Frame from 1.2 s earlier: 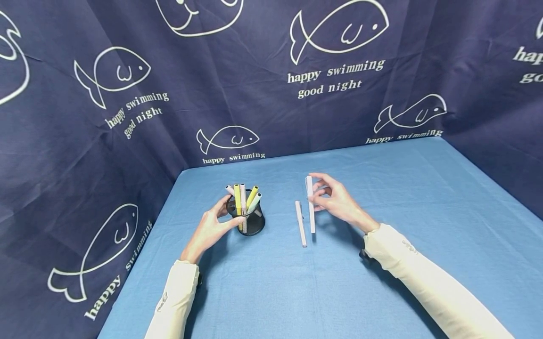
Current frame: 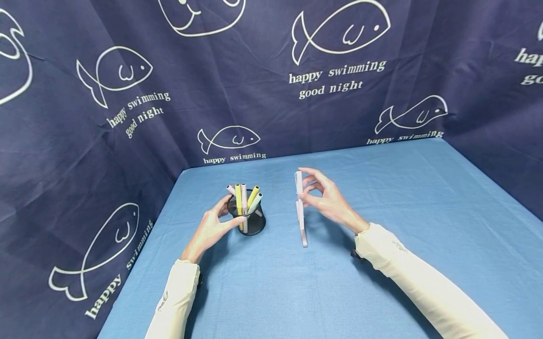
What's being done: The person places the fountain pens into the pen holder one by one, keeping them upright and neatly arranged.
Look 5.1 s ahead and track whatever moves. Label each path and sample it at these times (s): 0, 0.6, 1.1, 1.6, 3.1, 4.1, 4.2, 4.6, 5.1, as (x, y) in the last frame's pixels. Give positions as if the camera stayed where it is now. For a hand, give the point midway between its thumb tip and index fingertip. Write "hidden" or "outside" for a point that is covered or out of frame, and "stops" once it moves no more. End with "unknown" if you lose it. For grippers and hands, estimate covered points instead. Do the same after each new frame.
pale lilac pen: (300, 199) (293, 200) (285, 199) (278, 199) (261, 193) (252, 189) stops
right hand: (303, 183) (295, 183) (288, 182) (281, 182) (266, 175) (257, 172) stops

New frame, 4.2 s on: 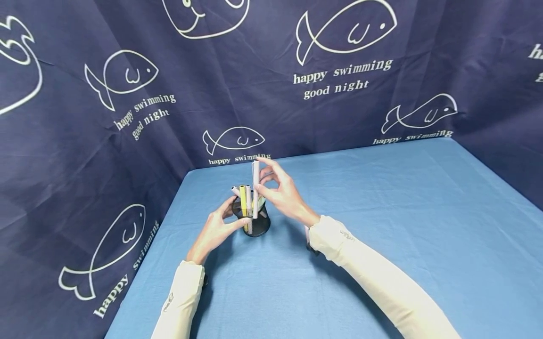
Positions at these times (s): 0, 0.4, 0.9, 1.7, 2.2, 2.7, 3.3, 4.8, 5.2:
pale lilac pen: (255, 189) (253, 187) (254, 187) (251, 206) stops
right hand: (260, 172) (260, 170) (259, 170) (257, 173) (267, 173) (278, 175) (290, 177) (309, 191) (313, 193)

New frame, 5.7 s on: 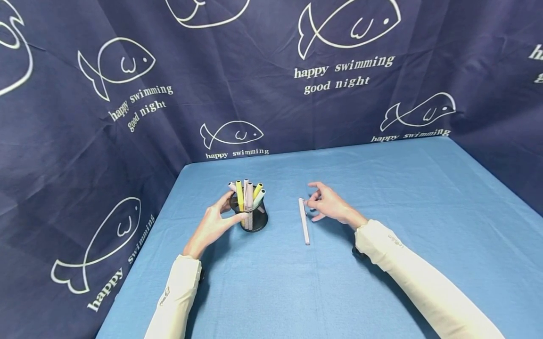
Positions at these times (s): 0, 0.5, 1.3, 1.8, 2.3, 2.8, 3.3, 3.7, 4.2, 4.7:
right hand: (312, 194) (311, 198) (307, 199) (306, 203) (306, 206) (305, 208) (306, 206) (307, 206) (307, 205) (306, 201)

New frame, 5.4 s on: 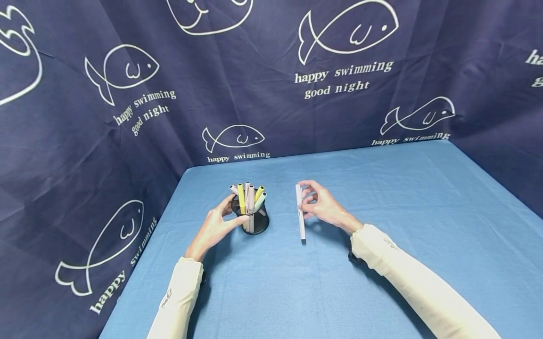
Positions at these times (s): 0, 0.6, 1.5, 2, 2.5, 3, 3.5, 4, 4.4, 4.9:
pale lilac pen: (300, 212) (300, 209) (297, 205) (295, 203) (293, 203) (289, 203) (286, 201) (282, 200) (279, 200) (271, 200)
right hand: (303, 196) (303, 193) (300, 189) (299, 187) (296, 186) (293, 186) (290, 185) (286, 184) (283, 183) (275, 183)

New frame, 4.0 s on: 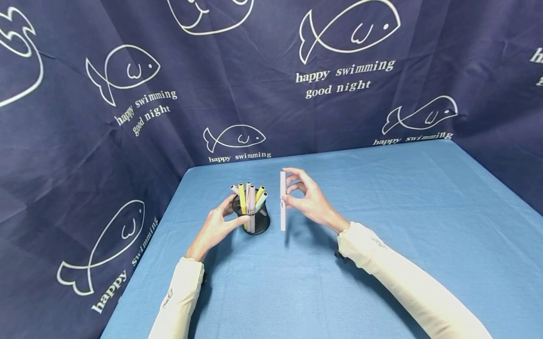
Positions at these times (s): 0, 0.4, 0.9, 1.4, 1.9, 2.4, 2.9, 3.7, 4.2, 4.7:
pale lilac pen: (283, 201) (279, 200) (272, 200) (268, 198) (265, 196) (261, 194) (258, 191) (257, 187) stops
right hand: (287, 184) (284, 184) (276, 183) (273, 181) (270, 180) (266, 177) (264, 174) (264, 171) stops

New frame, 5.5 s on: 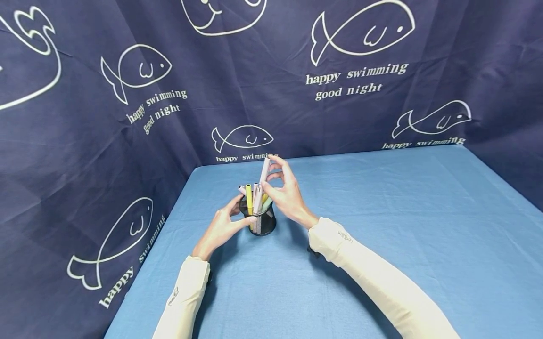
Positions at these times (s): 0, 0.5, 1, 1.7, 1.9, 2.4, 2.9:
pale lilac pen: (261, 186) (261, 186) (260, 187) (249, 210) stops
right hand: (270, 170) (268, 172) (266, 173) (268, 173) (270, 173) (278, 174) (285, 175)

